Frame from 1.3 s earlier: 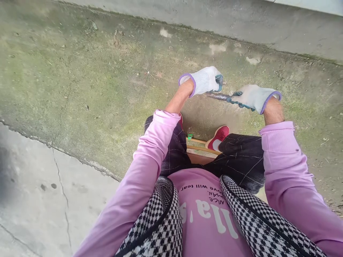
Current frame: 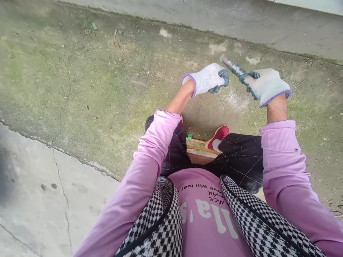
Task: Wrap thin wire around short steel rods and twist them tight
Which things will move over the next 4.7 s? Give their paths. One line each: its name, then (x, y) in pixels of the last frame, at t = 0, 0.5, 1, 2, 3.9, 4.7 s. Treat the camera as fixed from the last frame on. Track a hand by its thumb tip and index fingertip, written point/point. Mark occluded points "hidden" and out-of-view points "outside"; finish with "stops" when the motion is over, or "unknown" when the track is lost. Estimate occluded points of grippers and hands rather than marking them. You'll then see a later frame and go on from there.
wire-wrapped steel rod bundle: (237, 71) (230, 84) (233, 78) (227, 91) (229, 90) (237, 71)
short thin steel rod: hidden (202, 94) (203, 95) hidden (213, 98) (214, 96)
left hand: (225, 88)/(227, 89) (226, 87)/(224, 89) (221, 89)/(224, 92) (217, 92)/(221, 95) (219, 88)/(219, 94) (226, 84)/(227, 86)
right hand: (238, 79)/(244, 87) (232, 83)/(224, 96) (228, 85)/(237, 92) (223, 96)/(235, 100) (221, 96)/(234, 96) (231, 81)/(242, 88)

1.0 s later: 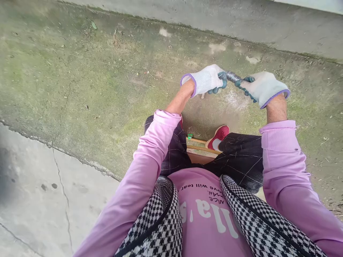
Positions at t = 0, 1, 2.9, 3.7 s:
wire-wrapped steel rod bundle: (233, 78) (227, 91) (229, 90) (237, 71)
short thin steel rod: (203, 95) hidden (213, 97) (214, 95)
left hand: (221, 89)/(224, 91) (217, 92)/(221, 94) (219, 88)/(219, 94) (226, 83)/(227, 86)
right hand: (228, 85)/(237, 92) (223, 95)/(235, 99) (221, 95)/(234, 95) (231, 81)/(242, 88)

